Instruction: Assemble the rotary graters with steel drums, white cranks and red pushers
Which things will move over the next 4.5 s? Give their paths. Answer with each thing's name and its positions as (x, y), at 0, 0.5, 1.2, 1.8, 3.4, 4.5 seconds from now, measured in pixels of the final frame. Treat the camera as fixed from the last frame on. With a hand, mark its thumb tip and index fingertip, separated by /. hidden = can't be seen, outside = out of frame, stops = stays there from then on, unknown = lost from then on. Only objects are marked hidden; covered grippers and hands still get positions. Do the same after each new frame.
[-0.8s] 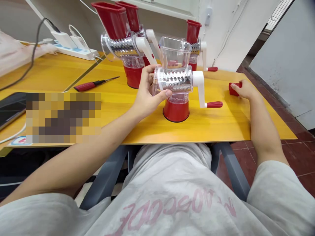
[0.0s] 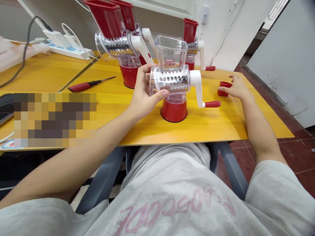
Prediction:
white crank with red handle: (199, 93) (199, 93) (199, 93) (199, 93) (201, 99) (201, 98)
red plastic pusher: (224, 88) (222, 93) (217, 89) stops
left hand: (165, 94)/(158, 70) (164, 93)/(157, 69) (163, 92)/(157, 72) (164, 90)/(160, 93) unknown
right hand: (217, 89)/(227, 77) (220, 102)/(216, 85) (211, 94)/(215, 79) (214, 69)/(208, 74) (203, 91)/(197, 101) (197, 82)/(195, 93)

